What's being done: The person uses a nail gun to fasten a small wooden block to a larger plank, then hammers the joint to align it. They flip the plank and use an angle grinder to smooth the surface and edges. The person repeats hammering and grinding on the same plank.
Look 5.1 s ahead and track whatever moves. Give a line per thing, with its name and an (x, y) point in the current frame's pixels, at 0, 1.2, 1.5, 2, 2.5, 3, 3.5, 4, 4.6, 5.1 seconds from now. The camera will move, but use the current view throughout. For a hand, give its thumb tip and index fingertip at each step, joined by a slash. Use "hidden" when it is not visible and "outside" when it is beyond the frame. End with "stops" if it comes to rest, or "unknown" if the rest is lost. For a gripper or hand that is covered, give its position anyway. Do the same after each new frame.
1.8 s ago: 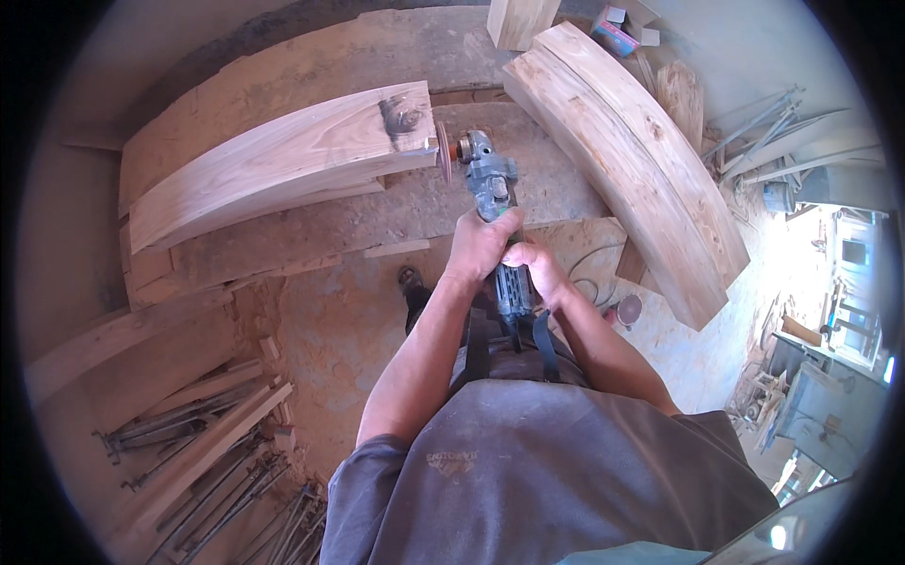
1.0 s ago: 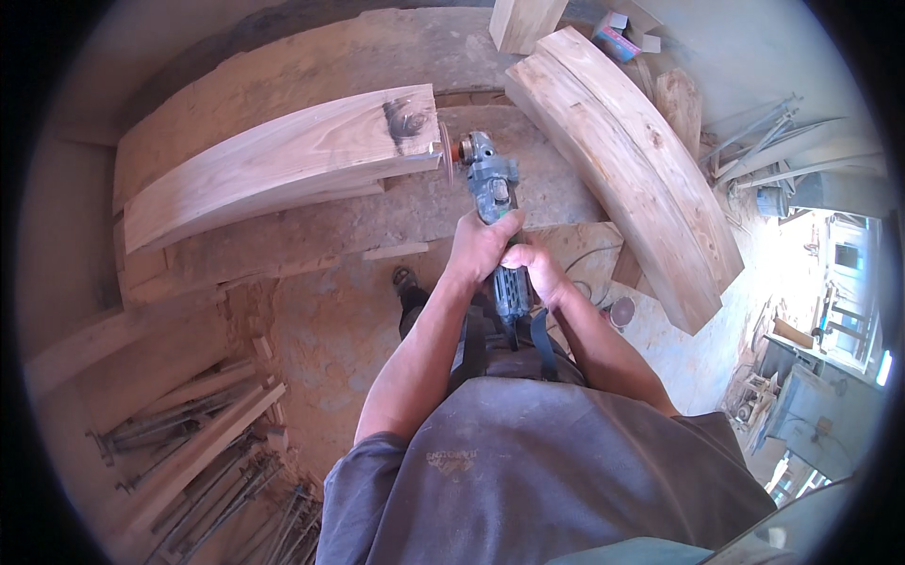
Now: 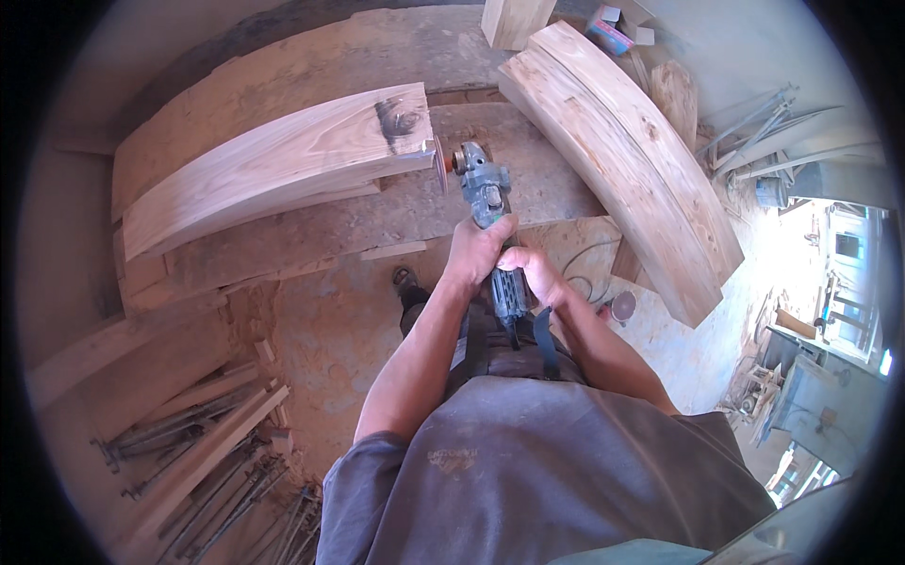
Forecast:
angle grinder with orange disc: (491, 208) (481, 210) (478, 205) (478, 207) (481, 202) (483, 203) (484, 200) (485, 199) (518, 203) (527, 203)
left hand: (508, 220)/(506, 232) (498, 217)/(496, 223) (492, 215)/(492, 220) (493, 217)/(494, 226) (497, 215)/(496, 219) (497, 210)/(499, 223) (498, 211)/(500, 225) (503, 213)/(500, 220) (519, 213)/(548, 211) (514, 191)/(548, 205)
right hand: (501, 258)/(485, 251) (488, 257)/(472, 249) (487, 253)/(468, 242) (488, 257)/(470, 245) (491, 251)/(473, 240) (492, 253)/(475, 244) (492, 251)/(478, 243) (495, 253)/(477, 245) (528, 273)/(511, 240) (526, 271)/(516, 238)

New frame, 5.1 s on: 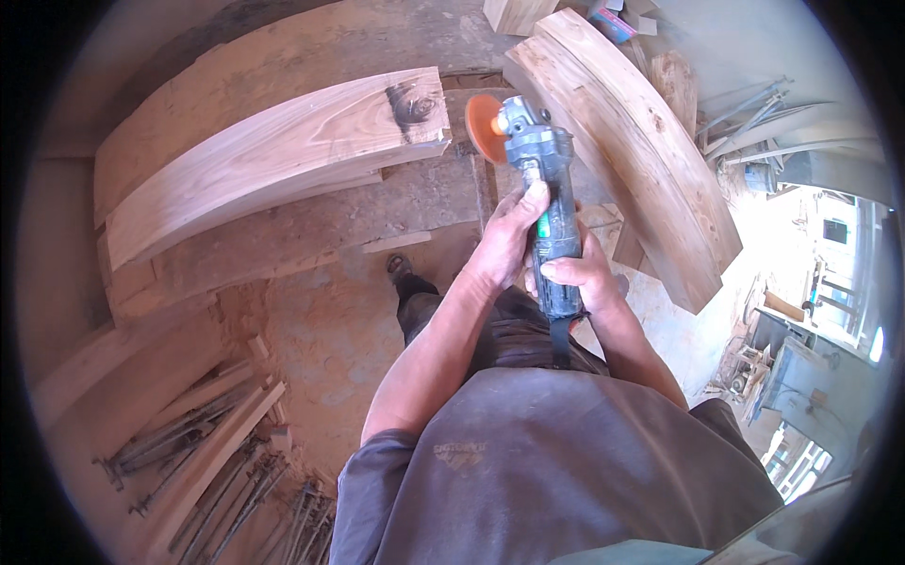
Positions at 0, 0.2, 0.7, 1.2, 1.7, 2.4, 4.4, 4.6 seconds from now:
angle grinder with orange disc: (549, 195) (554, 195) (579, 194) (573, 184) (545, 141) (517, 131) (525, 139) (525, 139)
thick wooden plank with dark knot: (280, 157) (280, 157) (280, 157) (280, 157) (280, 157) (287, 148) (334, 135) (335, 134)
wooden-handled hatchet: (482, 184) (482, 184) (482, 184) (482, 184) (482, 184) (482, 184) (464, 194) (459, 196)
left hand: (538, 183)/(566, 196) (545, 180)/(566, 203) (549, 190)/(568, 208) (507, 216)/(499, 207) (345, 163)/(332, 148) (321, 116)/(293, 98) (411, 146)/(409, 75) (411, 147)/(409, 73)
right hand: (552, 265)/(535, 229) (560, 262)/(538, 241) (572, 259)/(542, 243) (557, 255)/(542, 208) (547, 197)/(527, 148) (529, 173)/(503, 155) (451, 227)/(455, 218) (436, 217)/(438, 215)

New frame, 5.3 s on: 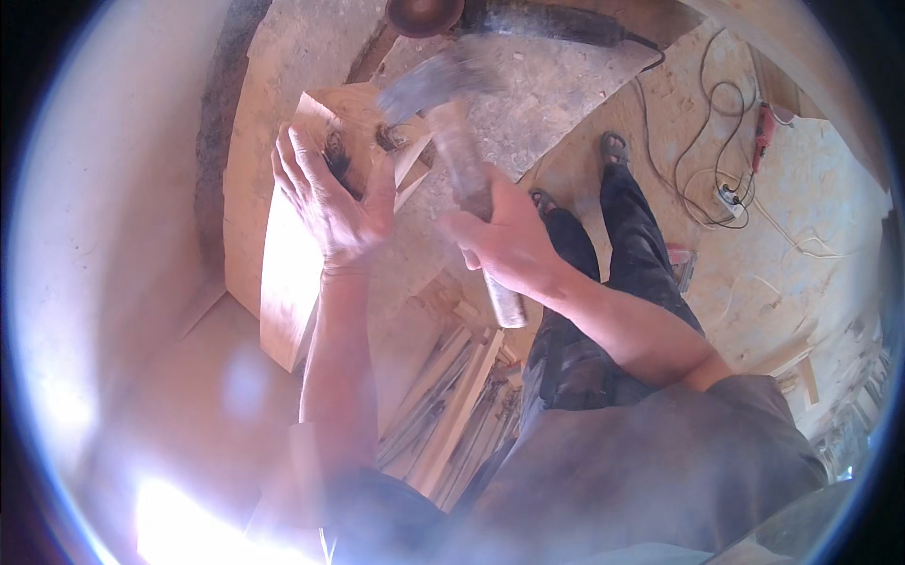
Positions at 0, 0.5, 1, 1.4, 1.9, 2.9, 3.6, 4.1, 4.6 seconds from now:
thick wooden plank with dark knot: (315, 226) (315, 223) (294, 234) (292, 250) (288, 254) (285, 254) (287, 252) (291, 244) (296, 236)
wooden-handled hatchet: (465, 167) (450, 180) (458, 155) (443, 143) (483, 140) (474, 135) (444, 140) (480, 152) (466, 160)
right hand: (444, 218)/(454, 197) (440, 229)/(450, 205) (468, 205)/(477, 176) (478, 184)/(483, 161) (485, 182)/(493, 159) (483, 184)/(490, 157) (487, 178)/(491, 152) (472, 207)/(486, 193) (470, 208)/(477, 194)

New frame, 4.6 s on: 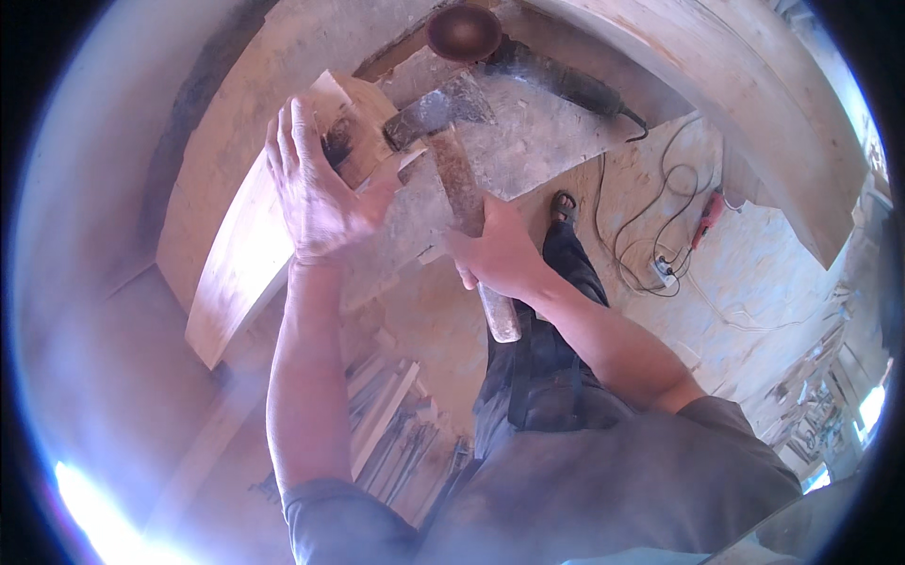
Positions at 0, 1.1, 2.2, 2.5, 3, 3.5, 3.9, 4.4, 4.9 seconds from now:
thick wooden plank with dark knot: (273, 216) (264, 229) (307, 230) (312, 238) (300, 229) (271, 245) (278, 242) (288, 243) (294, 243)
wooden-handled hatchet: (461, 186) (496, 143) (489, 148) (489, 148) (489, 148) (489, 148) (489, 148) (502, 141) (464, 164)
left hand: (386, 163)/(300, 97) (366, 175)/(302, 101) (200, 353)/(203, 341) (186, 327)/(198, 323) (202, 304)/(194, 307) (272, 228)/(235, 214) (261, 236)/(238, 218) (258, 241)/(240, 219) (253, 250)/(237, 226)
right hand: (448, 232)/(455, 221) (501, 187)/(496, 139) (423, 192)/(409, 123) (374, 220)/(409, 175) (374, 211)/(423, 151) (386, 214)/(365, 131) (434, 230)/(402, 169) (545, 197)/(533, 152) (556, 113)/(551, 67)

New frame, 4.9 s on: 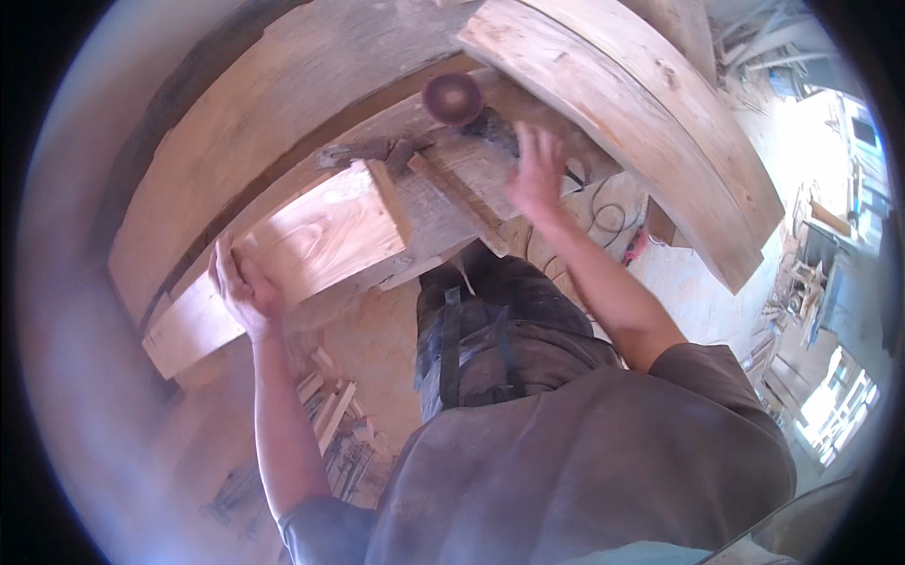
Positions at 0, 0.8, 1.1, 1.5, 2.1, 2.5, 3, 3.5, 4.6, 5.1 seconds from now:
angle grinder with orange disc: (499, 133) (505, 197) (501, 223) (523, 235) (498, 283) (458, 298) (387, 287) (378, 285) (399, 280) (394, 267)
thick wooden plank with dark knot: (280, 257) (263, 263) stops
left hand: (243, 260)/(229, 234) (296, 272)/(264, 254) (536, 279)/(535, 230) (572, 280)/(565, 223) (488, 236)/(542, 265) (442, 250)/(526, 252) (450, 288)/(464, 275) (438, 298)/(455, 281) (460, 286)/(475, 279) (450, 265)/(469, 260)
right hand: (514, 168)/(518, 130) (544, 243)/(549, 204) (544, 280)/(545, 241) (552, 306)/(546, 243) (527, 353)/(504, 306) (494, 366)/(485, 316) (443, 360)/(440, 316) (438, 358)/(431, 317) (457, 357)/(449, 309) (451, 340)/(442, 297)

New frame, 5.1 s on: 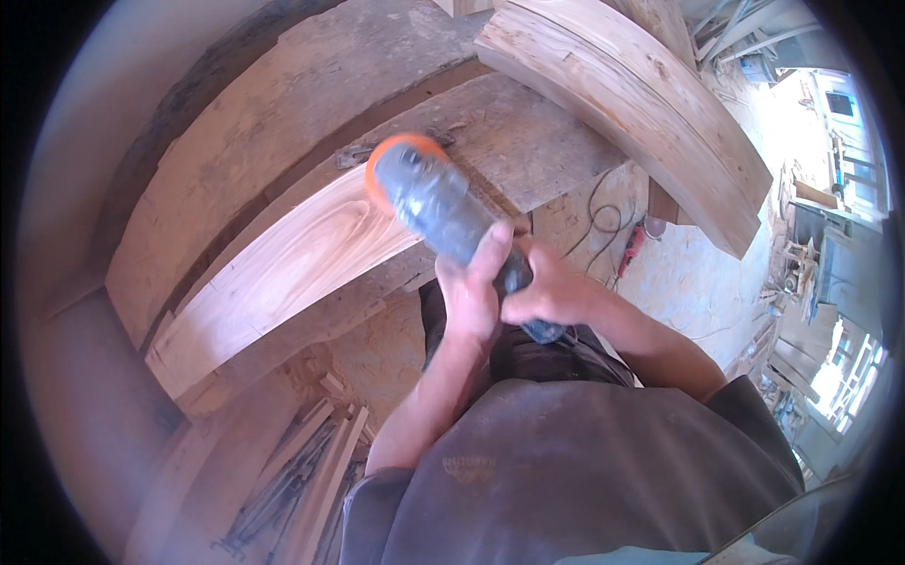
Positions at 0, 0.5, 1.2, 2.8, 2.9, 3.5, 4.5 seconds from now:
angle grinder with orange disc: (455, 226) (553, 205) (509, 215) (501, 213) (500, 213) (500, 216) (515, 237)
thick wooden plank with dark knot: (283, 264) (283, 264) (299, 259) (302, 260) (301, 260) (300, 264) (290, 236)
left hand: (503, 227)/(514, 228) (583, 219)/(565, 206) (318, 227)/(284, 209) (323, 230)/(284, 214) (323, 231)/(285, 214) (323, 231)/(285, 213) (300, 291)/(281, 209)
right hand: (507, 307)/(488, 270) (561, 270)/(553, 227) (520, 240)/(495, 229) (512, 242)/(487, 226) (510, 242)/(487, 227) (509, 242)/(488, 230) (526, 270)/(507, 242)

